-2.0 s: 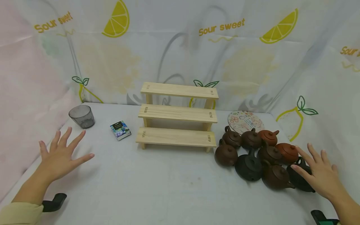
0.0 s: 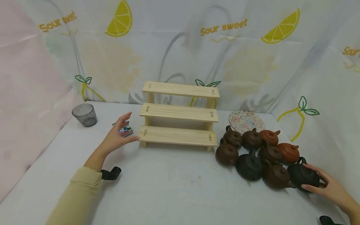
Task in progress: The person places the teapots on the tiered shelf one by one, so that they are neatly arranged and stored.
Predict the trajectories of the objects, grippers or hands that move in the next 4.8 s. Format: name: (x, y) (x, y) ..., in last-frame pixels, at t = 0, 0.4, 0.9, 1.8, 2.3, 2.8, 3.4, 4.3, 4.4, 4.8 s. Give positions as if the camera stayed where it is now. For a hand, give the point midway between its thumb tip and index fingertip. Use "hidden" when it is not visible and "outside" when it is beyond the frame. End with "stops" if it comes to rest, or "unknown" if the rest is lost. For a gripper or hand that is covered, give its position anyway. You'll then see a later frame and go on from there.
black clay teapot: (303, 177) (303, 178) (302, 178) (307, 175) (299, 163) (276, 151) (256, 138) (232, 124) (229, 122) (217, 115)
left hand: (131, 125) (138, 124) stops
right hand: (300, 171) (302, 174) (297, 172) (302, 168) (296, 162) (273, 152) (253, 140) (229, 125) (226, 123) (213, 116)

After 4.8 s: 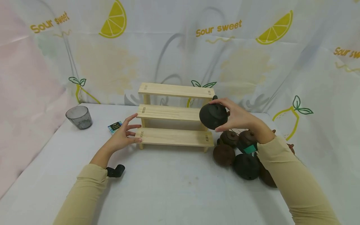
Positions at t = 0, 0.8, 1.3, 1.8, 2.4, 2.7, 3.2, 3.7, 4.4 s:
black clay teapot: (213, 116) (187, 103) (170, 95) (159, 88) (159, 86) stops
right hand: (210, 116) (182, 103) (165, 95) (153, 86) (153, 85) (155, 87) (156, 84) (169, 91) (193, 113)

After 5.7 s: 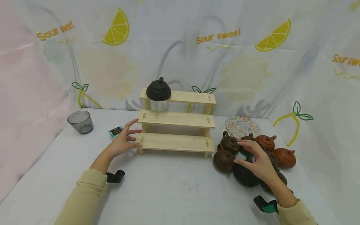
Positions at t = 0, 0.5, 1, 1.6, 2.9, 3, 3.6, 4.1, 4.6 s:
brown clay teapot: (280, 180) (280, 180) (280, 180) (273, 182) (269, 164) (262, 160) (235, 142) (219, 127) (201, 109)
right hand: (235, 152) (249, 163) (266, 171) (271, 178) (265, 161) (259, 156) (231, 140) (213, 123) (196, 106)

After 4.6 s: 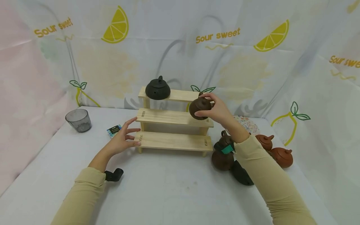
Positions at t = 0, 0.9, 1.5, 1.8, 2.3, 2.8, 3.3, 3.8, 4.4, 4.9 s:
brown clay teapot: (200, 108) (184, 89) stops
right hand: (195, 105) (178, 84) (179, 85) (184, 87) (202, 99) (223, 113) (243, 126) (263, 138) (284, 150) (280, 155)

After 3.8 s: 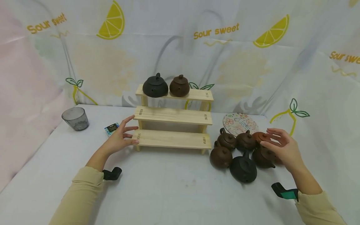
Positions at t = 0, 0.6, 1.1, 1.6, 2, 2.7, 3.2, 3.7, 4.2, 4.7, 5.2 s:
red-orange clay teapot: (281, 154) (281, 154) (281, 154) (280, 154) (282, 155) (281, 146) (268, 137) (256, 129) (243, 122) (226, 115) (216, 105)
right hand: (262, 136) (283, 148) (279, 152) (277, 152) (281, 153) (282, 144) (268, 136) (255, 127) (243, 120) (225, 113) (214, 103)

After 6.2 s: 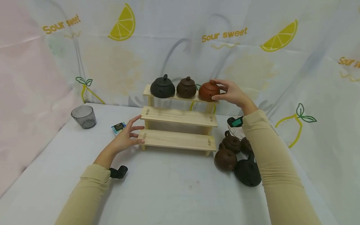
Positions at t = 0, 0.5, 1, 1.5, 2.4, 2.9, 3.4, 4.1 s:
right hand: (209, 89) (211, 90) (221, 101) (230, 113) (249, 130) (261, 139) (271, 148) (270, 158)

